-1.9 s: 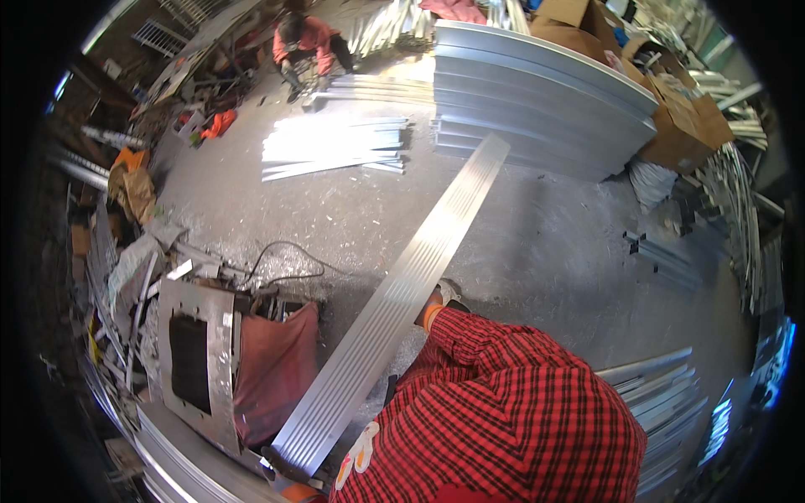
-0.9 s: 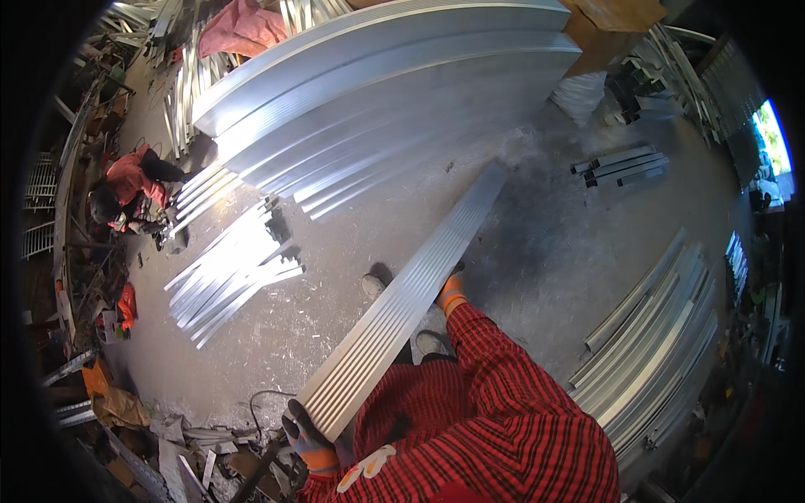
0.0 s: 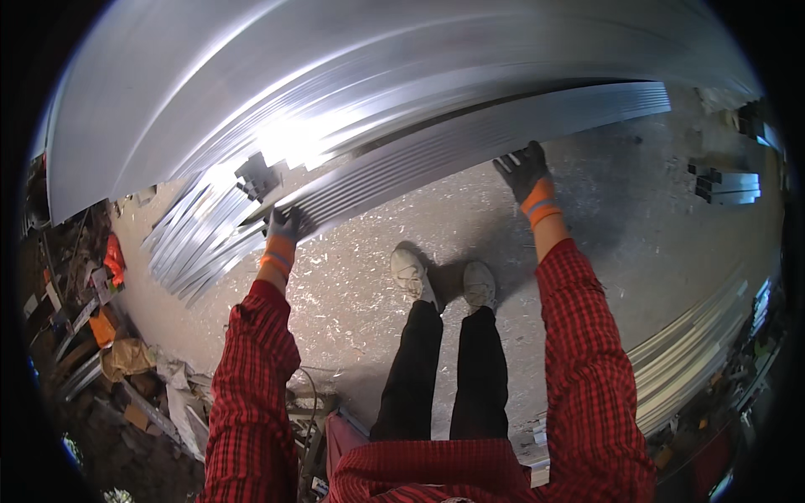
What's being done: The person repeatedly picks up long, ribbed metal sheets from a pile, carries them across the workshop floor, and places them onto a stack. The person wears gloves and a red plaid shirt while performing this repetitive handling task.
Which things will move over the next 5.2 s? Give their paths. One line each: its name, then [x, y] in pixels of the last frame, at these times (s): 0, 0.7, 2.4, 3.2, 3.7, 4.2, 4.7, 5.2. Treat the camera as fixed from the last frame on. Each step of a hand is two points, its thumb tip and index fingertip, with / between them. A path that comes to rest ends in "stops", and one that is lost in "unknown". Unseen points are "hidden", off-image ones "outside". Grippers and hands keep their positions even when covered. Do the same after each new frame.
left hand: [296, 208]/[294, 205] [327, 191]/[307, 196] outside outside outside outside outside outside
right hand: [536, 141]/[516, 137] [519, 157]/[514, 145] outside outside outside outside outside unknown

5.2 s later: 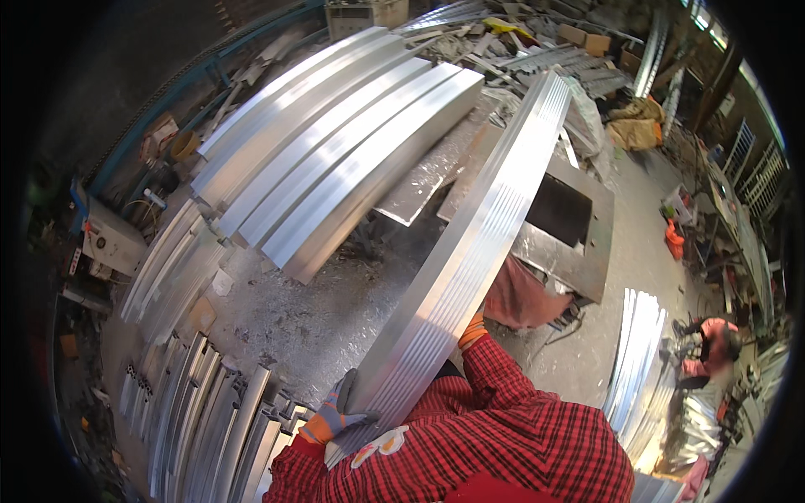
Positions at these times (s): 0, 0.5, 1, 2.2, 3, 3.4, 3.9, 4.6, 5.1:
long ribbed aluminum profile: [475, 249] [501, 284] [517, 272] [498, 326] [517, 232] [493, 304] [478, 369] [537, 241] [525, 261]
left hand: [377, 419]/[352, 371] [411, 429]/[405, 400] [445, 415]/[436, 396] [400, 471]/[391, 442] [485, 323]/[480, 322] [410, 436]/[407, 414] [367, 495]/[369, 470] [506, 344]/[501, 338] [486, 369]/[479, 359]

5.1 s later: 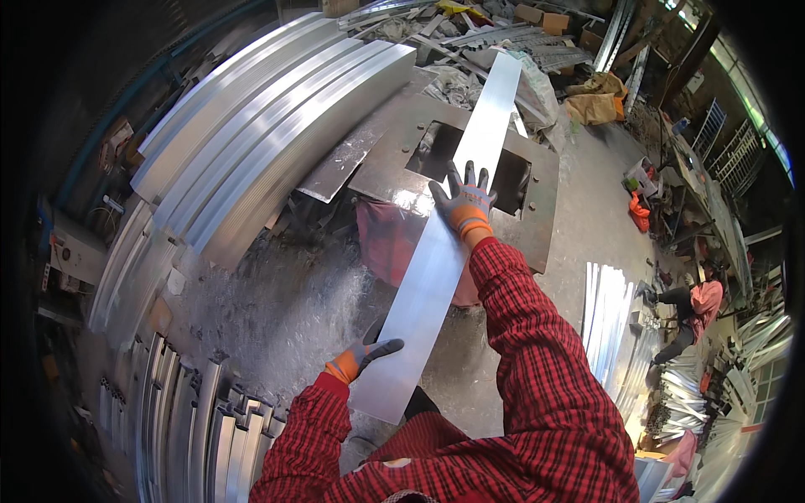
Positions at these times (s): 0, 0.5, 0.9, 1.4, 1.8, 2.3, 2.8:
long ribbed aluminum profile: [450, 226] [399, 330] [392, 346] [446, 256] [468, 200] [441, 257] [395, 357]
left hand: [399, 346]/[398, 336] [332, 477]/[330, 441] [328, 495]/[303, 458] [376, 402]/[377, 372] [430, 288]/[436, 296] [376, 397]/[375, 367] [330, 492]/[326, 453]
right hand: [431, 188]/[451, 163] [355, 348]/[379, 315] [358, 377]/[391, 346] [470, 239]/[485, 217] [475, 152]/[487, 148] [423, 225]/[451, 196] [364, 359]/[392, 323]

